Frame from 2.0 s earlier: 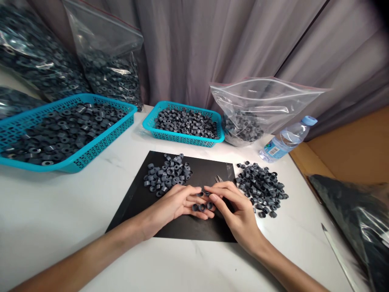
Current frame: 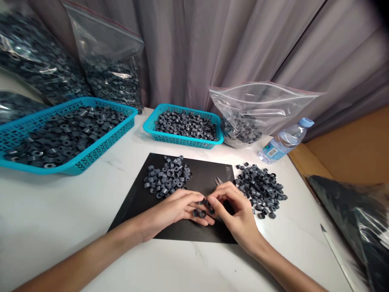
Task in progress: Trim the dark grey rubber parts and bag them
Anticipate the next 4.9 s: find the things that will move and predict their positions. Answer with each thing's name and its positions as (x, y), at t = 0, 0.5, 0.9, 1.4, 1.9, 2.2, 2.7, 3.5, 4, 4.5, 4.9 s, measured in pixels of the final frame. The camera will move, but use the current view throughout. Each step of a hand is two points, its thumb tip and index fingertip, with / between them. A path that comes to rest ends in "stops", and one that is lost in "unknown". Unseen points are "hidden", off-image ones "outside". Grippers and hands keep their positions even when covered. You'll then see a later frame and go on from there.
handful of dark grey rubber parts: (203, 208) (203, 206) (204, 204) (203, 201) (194, 195) (202, 172) (212, 196) (200, 209) (199, 204) (205, 203) (209, 195)
left hand: (204, 195)/(205, 201) (204, 190)/(214, 203) (202, 181)/(214, 199) (198, 178)/(211, 195) (203, 178)/(205, 198) (220, 158)/(210, 173) (225, 201)/(224, 197) (213, 215)/(213, 212) (208, 194)/(211, 202) (215, 190)/(211, 205) (216, 188)/(214, 200)
right hand: (212, 198)/(211, 204) (222, 190)/(213, 200) (226, 188)/(214, 198) (225, 189)/(215, 199) (222, 187)/(212, 197) (221, 184)/(209, 194) (227, 190)/(221, 189) (207, 202)/(208, 205) (219, 190)/(220, 199) (221, 190)/(218, 199) (218, 194)/(214, 189)

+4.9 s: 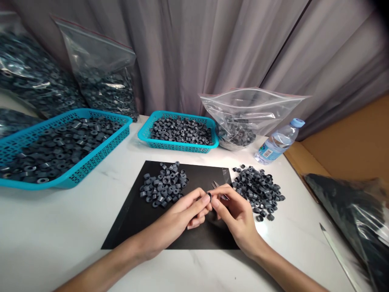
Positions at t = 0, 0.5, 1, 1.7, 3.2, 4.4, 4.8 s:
handful of dark grey rubber parts: (205, 202) (204, 203) (198, 206) hidden hidden hidden hidden
left hand: (211, 195)/(210, 207) (207, 191)/(209, 212) (207, 192)/(206, 208) (249, 91)/(246, 98) (170, 166)/(175, 164) (175, 182)/(183, 180) (169, 176)/(177, 171)
right hand: (214, 200)/(210, 196) (214, 201)/(210, 198) (219, 196)/(213, 193) (215, 188)/(203, 194) (196, 204)/(192, 195) (194, 196)/(195, 195) (199, 191)/(199, 192)

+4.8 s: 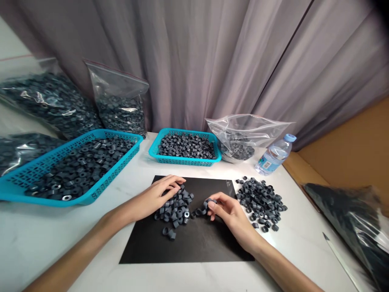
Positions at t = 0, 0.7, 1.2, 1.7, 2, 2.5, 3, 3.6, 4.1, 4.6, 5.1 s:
handful of dark grey rubber parts: (208, 206) (210, 206) (212, 201) (213, 200) (221, 203) (211, 207) (214, 208) (211, 213) (209, 213) (210, 214) (209, 217)
left hand: (181, 189)/(187, 183) (193, 197)/(195, 187) (206, 201)/(207, 197) (207, 204)/(209, 195) (206, 201)/(208, 201) (199, 198)/(212, 203) (208, 212)/(212, 206) (199, 196)/(212, 208) (201, 203)/(207, 208) (200, 205)/(206, 209) (204, 209)/(212, 210)
right hand: (210, 202)/(210, 203) (211, 203)/(210, 204) (217, 202)/(213, 202) (220, 201)/(216, 199) (222, 202)/(218, 200) (215, 208)/(211, 206) (217, 205)/(211, 201) (214, 209)/(208, 210) (218, 206)/(209, 202) (217, 206)/(209, 205) (213, 213)/(204, 209)

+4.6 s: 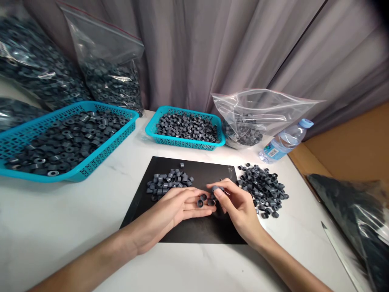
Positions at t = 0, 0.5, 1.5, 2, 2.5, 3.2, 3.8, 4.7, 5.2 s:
handful of dark grey rubber parts: (208, 199) (207, 202) (203, 202) (203, 199) (197, 205) stops
left hand: (198, 189)/(204, 193) (202, 193)/(210, 195) (201, 196)/(207, 194) (205, 201)/(209, 196) (199, 190)/(214, 203) (199, 190)/(213, 201) (201, 194)/(206, 198) (204, 194)/(212, 202) (201, 192)/(207, 198)
right hand: (216, 191)/(208, 190) (212, 198)/(202, 194) (212, 200)/(202, 190) (214, 200)/(204, 190) (214, 200)/(204, 191) (213, 206)/(200, 193) (209, 203)/(206, 199) (212, 198)/(208, 196) (212, 207)/(207, 200)

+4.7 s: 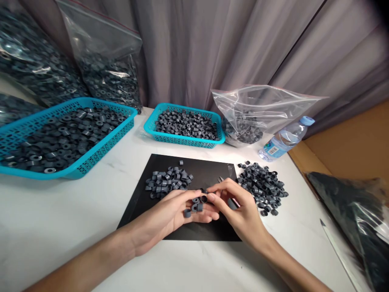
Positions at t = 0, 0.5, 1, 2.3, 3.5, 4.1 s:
handful of dark grey rubber parts: (196, 204) (195, 203) (194, 206) (200, 195) (200, 196) (196, 198)
single dark grey rubber part: hidden hidden hidden (214, 194) (225, 186) (220, 204)
left hand: (203, 191)/(210, 199) (200, 190)/(206, 196) (206, 192)/(211, 194) (197, 199)/(213, 190) (208, 200)/(216, 190) (201, 186)/(209, 192)
right hand: (210, 196)/(207, 194) (210, 204)/(206, 198) (212, 203)/(208, 192) (222, 202)/(218, 192) (229, 188)/(228, 189) (225, 202)/(223, 206)

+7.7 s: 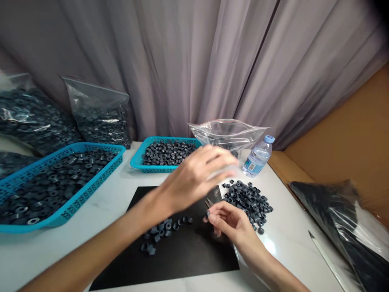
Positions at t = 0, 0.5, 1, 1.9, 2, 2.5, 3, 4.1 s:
small metal snips: (210, 204) (210, 204) (217, 214) (214, 214) (213, 216) (211, 218) stops
single dark grey rubber part: (208, 214) (206, 224) (202, 224) (200, 216) (200, 216) (201, 217) (202, 219) (202, 224)
left hand: (229, 175)/(238, 166) (204, 231)/(211, 223) (203, 225)/(201, 218) (199, 220)/(200, 212) (199, 220)/(200, 212) (201, 220)/(204, 213) (202, 221)/(207, 217) (201, 222)/(207, 221)
right hand: (211, 215)/(209, 216) (209, 221)/(204, 228) (221, 217)/(219, 216) (222, 220)/(209, 207) (221, 221)/(209, 206) (218, 223)/(210, 208) stops

